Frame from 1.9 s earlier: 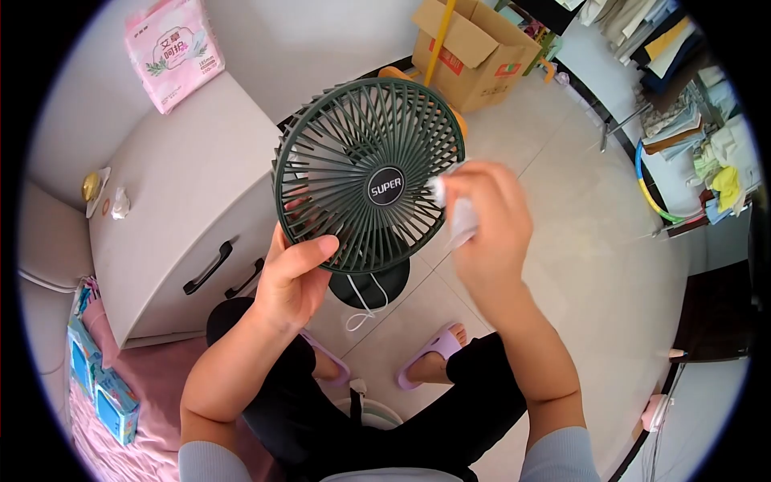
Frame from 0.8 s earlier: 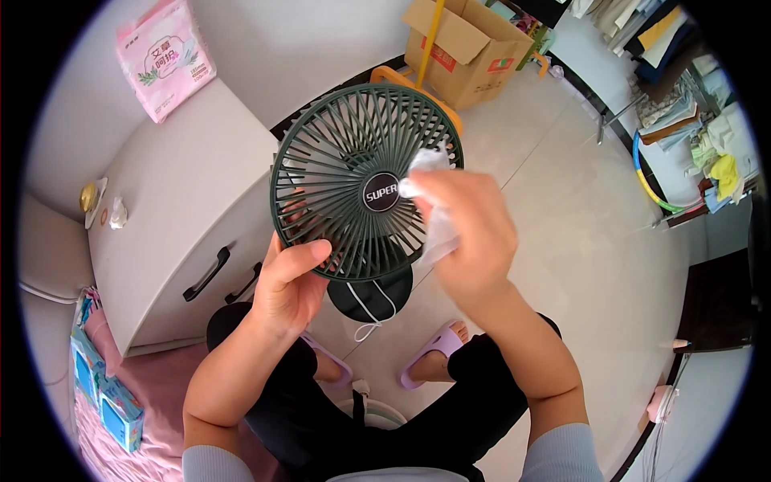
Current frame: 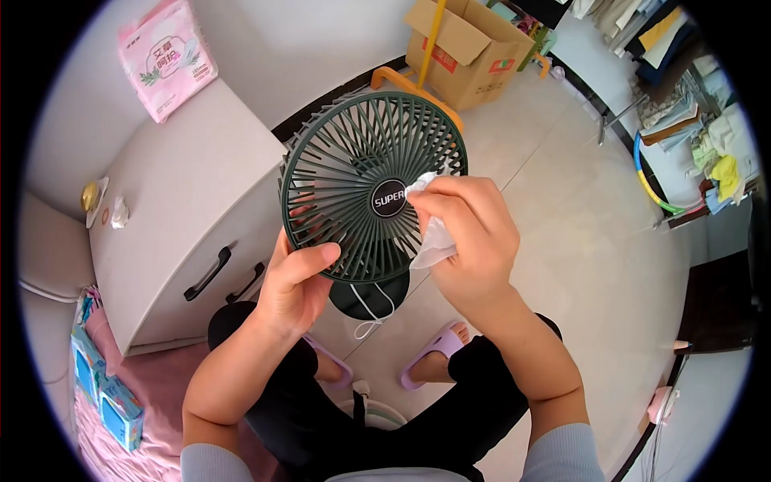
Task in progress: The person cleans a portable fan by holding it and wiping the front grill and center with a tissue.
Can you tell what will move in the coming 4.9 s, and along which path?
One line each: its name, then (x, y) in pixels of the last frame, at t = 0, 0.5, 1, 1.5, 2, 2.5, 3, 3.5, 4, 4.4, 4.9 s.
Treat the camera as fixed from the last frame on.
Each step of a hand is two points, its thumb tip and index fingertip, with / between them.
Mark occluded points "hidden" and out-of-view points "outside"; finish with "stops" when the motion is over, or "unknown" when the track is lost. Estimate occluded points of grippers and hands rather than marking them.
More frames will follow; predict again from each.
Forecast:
dark green portable fan: (373, 198) (372, 197) (382, 203) (374, 199) (378, 201) (379, 206) (371, 204) (379, 212) (385, 219) (397, 225) (397, 228)
crumpled white tissue: (430, 223) (444, 205) (488, 176) (460, 186) (464, 185) (478, 177) (453, 186) (473, 190) (468, 200) (428, 227) (449, 213)
left hand: (332, 247)/(339, 192) (330, 246)/(340, 192) (331, 247)/(346, 196) (328, 248)/(338, 194) (332, 249)/(341, 197) (329, 245)/(345, 197) (321, 239)/(333, 195) (325, 247)/(340, 198) (333, 259)/(351, 202) (348, 261)/(364, 207) (355, 271)/(364, 207)
right hand: (425, 208)/(421, 199) (432, 196)/(431, 185) (465, 164)/(477, 145) (445, 181)/(450, 170) (456, 180)/(463, 168) (469, 175)/(475, 163) (451, 178)/(454, 164) (462, 172)/(463, 160) (455, 187)/(458, 171) (416, 225)/(414, 216) (439, 202)/(446, 190)

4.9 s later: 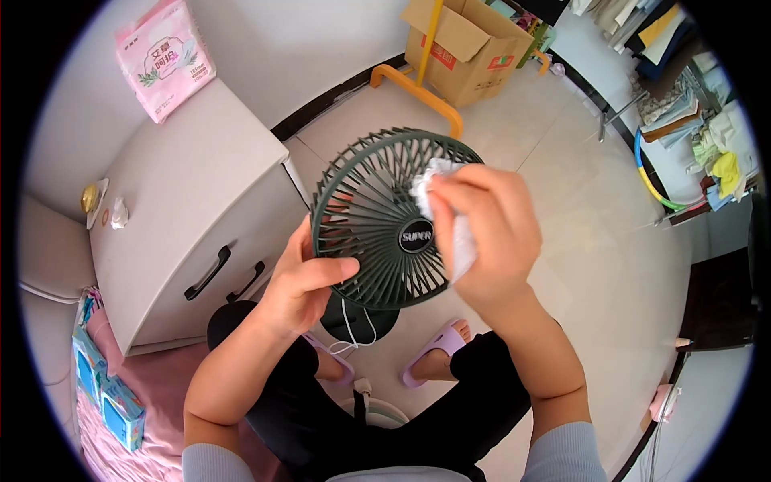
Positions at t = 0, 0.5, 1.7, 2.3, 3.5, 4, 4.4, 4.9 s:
dark green portable fan: (395, 225) (396, 223) (384, 205) (386, 217) (390, 221) (394, 226) (396, 224) (403, 230)
crumpled white tissue: (447, 210) (460, 207) (452, 207) (434, 208) (457, 175) (469, 175) (451, 187) (467, 178)
left hand: (353, 269)/(362, 205) (378, 276)/(361, 202) (380, 270)/(346, 195) (363, 262)/(347, 196) (342, 254)/(353, 199) (348, 260)/(355, 201) (358, 262)/(359, 204) (367, 270)/(365, 208)
right hand: (437, 198)/(444, 185) (441, 192)/(454, 182) (430, 202)/(443, 193) (430, 201)/(432, 193) (452, 178)/(454, 155) (463, 176)/(465, 161) (445, 184)/(443, 173) (459, 169)/(459, 157)

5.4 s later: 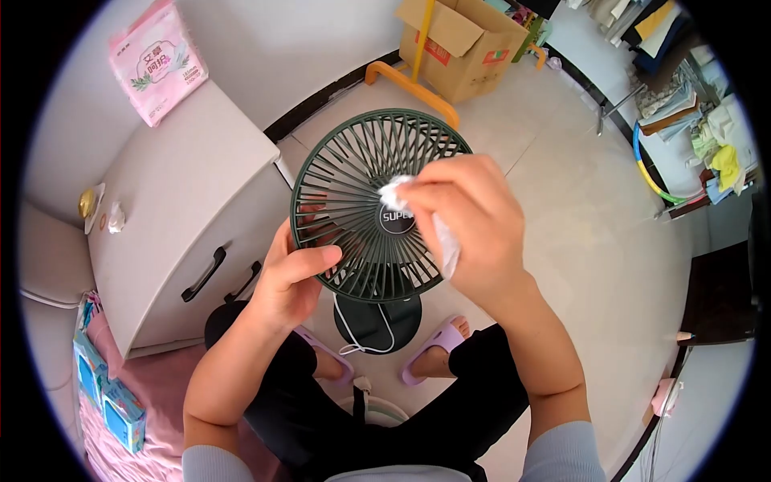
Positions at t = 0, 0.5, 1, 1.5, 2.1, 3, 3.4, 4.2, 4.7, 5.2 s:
dark green portable fan: (383, 216) (374, 205) (366, 197) (367, 197) (358, 193) (353, 187) stops
crumpled white tissue: (420, 214) (402, 228) (419, 218) (424, 208) (474, 163) (442, 185) (428, 199) (421, 218) (416, 226) (418, 219)
left hand: (335, 252)/(348, 203) (313, 244)/(330, 195) (309, 240)/(319, 190) (319, 240)/(323, 189) (306, 242)/(312, 190) (306, 232)/(314, 184) (308, 232)/(317, 186) (312, 236)/(317, 185) (318, 238)/(313, 182) (310, 232)/(313, 183)
right hand: (420, 198)/(413, 192) (406, 225)/(398, 210) (414, 211)/(410, 198) (415, 199)/(415, 193) (466, 160)/(469, 148) (438, 179)/(437, 168) (424, 199)/(424, 183) (417, 206)/(414, 197) (412, 208)/(408, 199) (413, 199)/(408, 191)

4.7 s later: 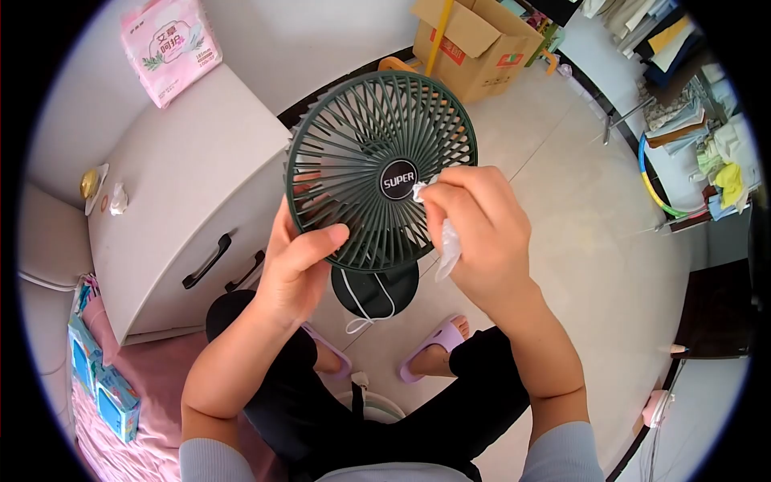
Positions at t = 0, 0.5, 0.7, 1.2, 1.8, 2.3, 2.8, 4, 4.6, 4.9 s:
dark green portable fan: (382, 183) (377, 179) (360, 172) (363, 170) (353, 166) (351, 161) (345, 162) (369, 175) (347, 164) (383, 186)
crumpled white tissue: (438, 222) (442, 216) (464, 195) (432, 212) (441, 216) (462, 200) (405, 225) (435, 224) (401, 256) (400, 228)
left hand: (339, 228)/(334, 172) (331, 222)/(334, 172) (311, 213)/(321, 167) (315, 210)/(319, 166) (309, 211)/(313, 164) (304, 205)/(308, 162) (295, 196)/(303, 157) (316, 213)/(328, 168) (294, 205)/(310, 161) (330, 217)/(339, 170)
right hand: (435, 204)/(434, 194) (436, 196)/(434, 187) (460, 186)/(458, 175) (429, 210)/(430, 198) (440, 211)/(438, 197) (453, 194)/(459, 184) (408, 224)/(405, 203) (420, 218)/(415, 200) (400, 247)/(384, 224) (406, 227)/(396, 199)

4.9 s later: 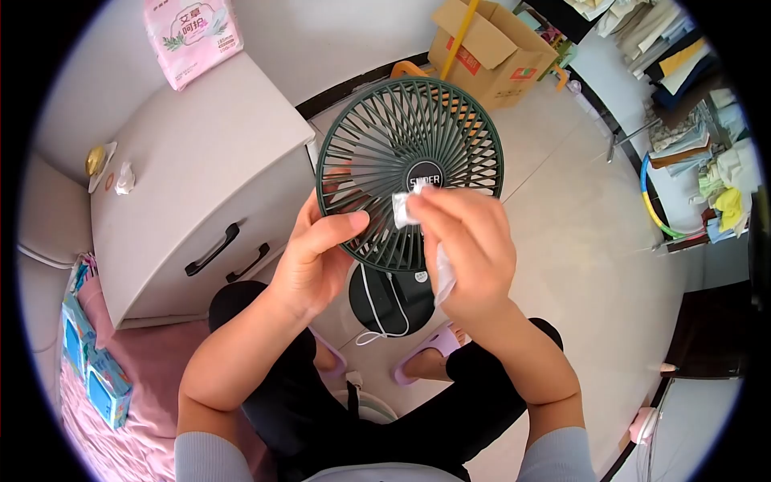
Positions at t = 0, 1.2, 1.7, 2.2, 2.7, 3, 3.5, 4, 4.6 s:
dark green portable fan: (408, 187) (422, 194) (416, 194) (398, 190) (391, 178) (380, 177) (392, 187) (388, 184) (384, 173)
crumpled white tissue: (424, 229) (425, 242) (425, 234) (407, 232) (368, 269) (426, 223) (407, 244) (396, 248) (374, 277)
left hand: (356, 213)/(364, 168) (387, 243)/(373, 168) (360, 226)/(364, 178) (327, 196)/(351, 180) (312, 187)/(343, 181) (299, 184)/(332, 169) (312, 192)/(341, 177) (304, 185)/(341, 171) (310, 177)/(344, 167)
right hand: (428, 229)/(424, 200) (412, 241)/(396, 214) (418, 234)/(422, 207) (405, 237)/(405, 199) (369, 274)/(368, 248) (422, 235)/(426, 206) (412, 246)/(414, 217) (402, 252)/(400, 221) (380, 278)/(371, 265)

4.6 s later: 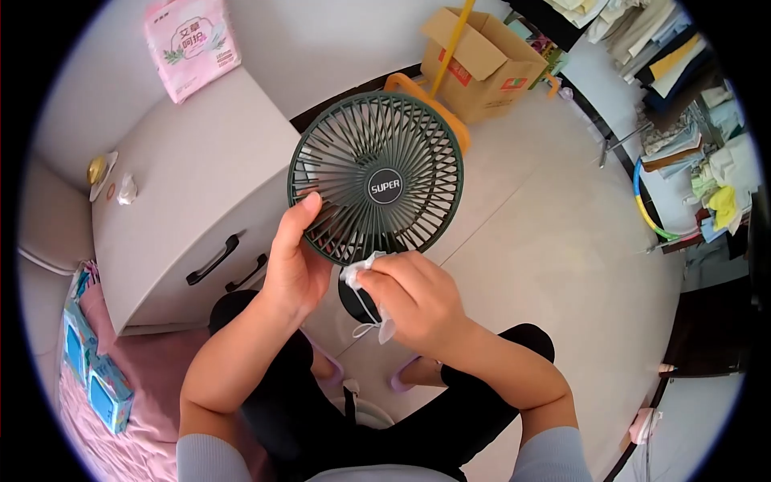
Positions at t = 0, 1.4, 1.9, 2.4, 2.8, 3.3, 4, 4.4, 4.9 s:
dark green portable fan: (376, 189) (374, 195) (364, 185) (390, 202) (372, 187) (387, 196) (387, 205) (400, 205) (383, 203)
crumpled white tissue: (367, 286) (403, 252) (403, 264) (390, 224) (361, 252) (364, 217) (391, 219) (414, 199) (658, 13)
left hand: (308, 194)/(338, 183) (315, 198)/(352, 181) (296, 181)/(327, 174) (329, 198)/(358, 193) (307, 191)/(341, 182) (318, 195)/(349, 189) (337, 203)/(362, 194) (370, 226)/(375, 191) (341, 211)/(348, 183)
right hand: (373, 287)/(365, 274) (410, 255)/(406, 232) (413, 263)/(403, 243) (396, 236)/(384, 211) (385, 287)/(364, 259) (387, 245)/(374, 212) (409, 227)/(404, 203) (427, 207)/(426, 193) unknown

